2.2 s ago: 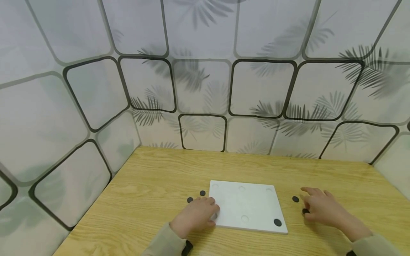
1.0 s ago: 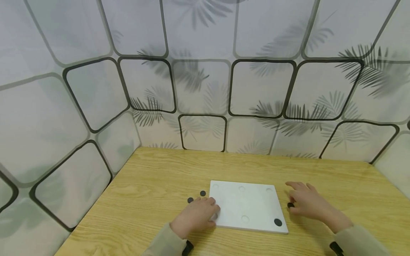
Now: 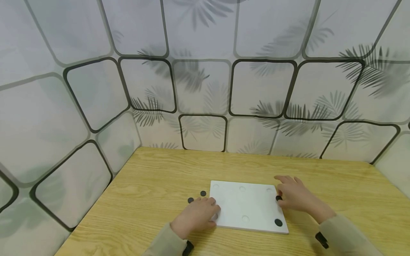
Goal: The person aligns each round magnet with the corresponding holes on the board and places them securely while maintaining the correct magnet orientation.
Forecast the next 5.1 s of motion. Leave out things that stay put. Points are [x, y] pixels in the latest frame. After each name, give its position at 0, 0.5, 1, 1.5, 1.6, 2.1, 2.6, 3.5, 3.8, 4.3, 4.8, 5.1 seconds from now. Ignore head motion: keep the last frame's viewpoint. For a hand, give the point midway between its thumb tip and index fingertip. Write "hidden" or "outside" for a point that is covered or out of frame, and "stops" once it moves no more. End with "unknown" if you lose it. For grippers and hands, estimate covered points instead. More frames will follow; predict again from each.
round black magnet: [279, 198] [275, 194] [273, 190] stops
right hand: [280, 199] [276, 195] [274, 191] [272, 190] [271, 191] [271, 191] [271, 191] [271, 191] [271, 191] [272, 192] [277, 193] [281, 195]

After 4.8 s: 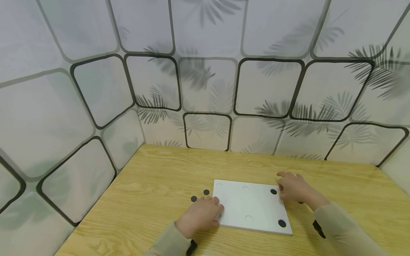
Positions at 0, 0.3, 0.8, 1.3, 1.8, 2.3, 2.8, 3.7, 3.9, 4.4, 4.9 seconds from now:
right hand: [281, 194] [285, 196] [291, 197] [295, 199] [297, 200] [299, 201] [300, 201] [302, 202] [301, 202] [299, 202] [295, 202]

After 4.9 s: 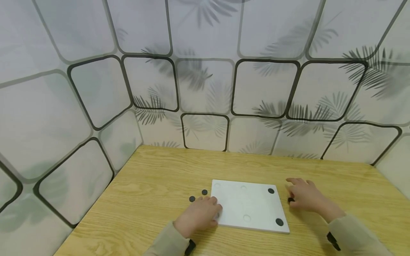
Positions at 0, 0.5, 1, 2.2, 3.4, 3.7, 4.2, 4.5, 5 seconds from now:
round black magnet: [291, 200] [285, 200] [277, 202] [259, 207] [248, 213] [247, 215] stops
right hand: [292, 201] [286, 201] [280, 203] [261, 207] [250, 214] [249, 216] stops

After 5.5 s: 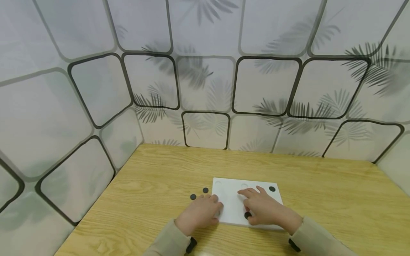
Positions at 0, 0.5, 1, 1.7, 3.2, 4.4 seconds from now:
right hand: [249, 216] [247, 211] [247, 205] [251, 202] [268, 208] [270, 220]

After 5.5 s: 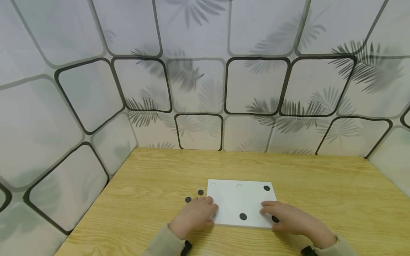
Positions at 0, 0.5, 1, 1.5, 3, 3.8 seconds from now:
left hand: [215, 218] [215, 219] [216, 213] [218, 208] [201, 211] [202, 214]

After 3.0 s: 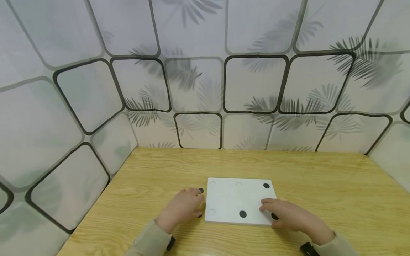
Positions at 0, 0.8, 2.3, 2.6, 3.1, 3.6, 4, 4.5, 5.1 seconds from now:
round black magnet: [200, 215] [200, 215] [198, 214] [198, 212] [202, 206] [206, 203] [210, 201] [215, 199] [223, 196]
left hand: [201, 209] [202, 212] [196, 216] [196, 213] [202, 204] [205, 201] [209, 200] [214, 199] [222, 196]

